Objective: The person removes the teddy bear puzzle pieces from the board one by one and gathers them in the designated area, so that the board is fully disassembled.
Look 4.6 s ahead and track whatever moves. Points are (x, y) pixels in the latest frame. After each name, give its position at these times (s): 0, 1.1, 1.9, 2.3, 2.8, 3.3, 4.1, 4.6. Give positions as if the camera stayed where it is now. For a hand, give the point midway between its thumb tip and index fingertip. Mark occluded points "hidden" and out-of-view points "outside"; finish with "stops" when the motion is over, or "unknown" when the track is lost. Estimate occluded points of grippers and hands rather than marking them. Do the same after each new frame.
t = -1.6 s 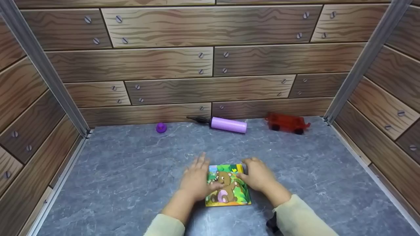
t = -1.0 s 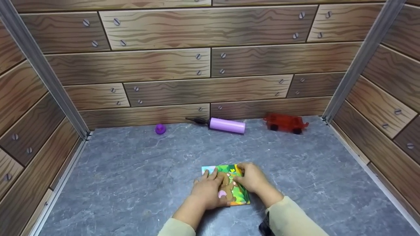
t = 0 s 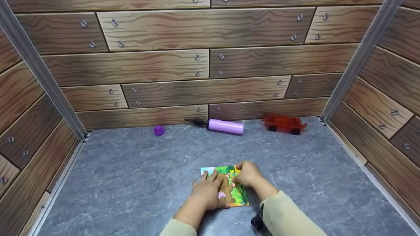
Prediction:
green puzzle piece with yellow flower: (232, 174) (233, 172) (244, 162) (247, 160) stops
right hand: (240, 175) (244, 174) (253, 163) (256, 161) (257, 162) (256, 162) (257, 162) (252, 156)

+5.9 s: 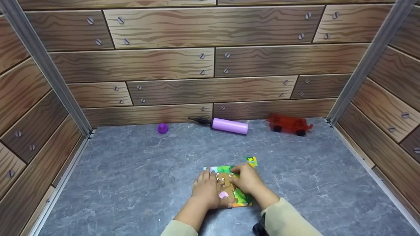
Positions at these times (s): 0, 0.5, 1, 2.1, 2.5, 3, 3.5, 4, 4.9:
green and brown bear-head puzzle piece: (224, 174) (224, 173) (225, 173) (235, 163) (248, 157) (262, 155) (267, 157) stops
right hand: (236, 177) (236, 177) (235, 175) (245, 165) (258, 159) (271, 157) (277, 159) stops

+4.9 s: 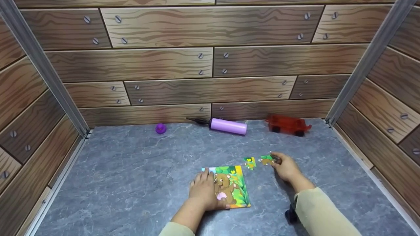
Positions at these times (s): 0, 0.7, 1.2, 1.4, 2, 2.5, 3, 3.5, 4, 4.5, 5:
left hand: (227, 189) (227, 188) (227, 188) (227, 188) (227, 189) (223, 185) (218, 182) stops
right hand: (276, 160) (274, 159) (240, 164) (232, 170) (221, 180) (221, 182) (221, 182) (222, 181) (222, 180) (221, 182) (223, 179)

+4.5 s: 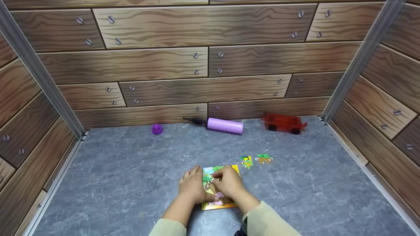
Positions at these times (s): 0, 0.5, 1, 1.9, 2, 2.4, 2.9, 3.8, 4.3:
blue and green puzzle piece: (208, 175) (209, 174) (227, 163) (266, 153) (270, 153) (278, 153) (280, 156) stops
right hand: (219, 181) (220, 178) (237, 166) (277, 158) (281, 157) (288, 157) (290, 158) stops

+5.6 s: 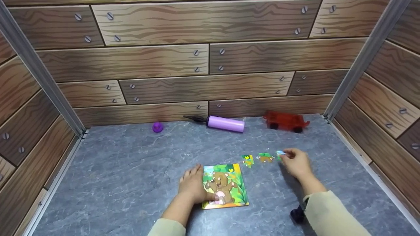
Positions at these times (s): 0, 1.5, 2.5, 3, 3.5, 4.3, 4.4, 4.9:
bear-paw and leaves puzzle piece: (234, 184) (234, 184) (235, 184) (235, 183) (235, 182) (236, 179) (238, 177) (263, 163)
right hand: (286, 156) (242, 185) (243, 185) (243, 185) (244, 185) (246, 182) (248, 179) (272, 165)

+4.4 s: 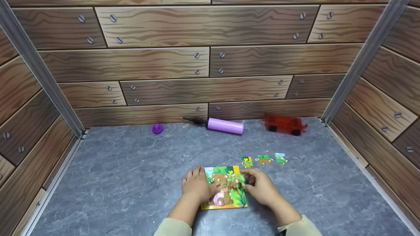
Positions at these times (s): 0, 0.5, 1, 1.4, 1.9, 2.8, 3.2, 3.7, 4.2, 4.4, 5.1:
bear-paw and leaves puzzle piece: (238, 179) (262, 165) (283, 156) (293, 156) (298, 156) stops
right hand: (247, 181) (270, 167) (292, 156) (302, 157) (307, 158) (307, 158) (307, 158) (307, 157) (309, 159) (306, 161) (246, 173)

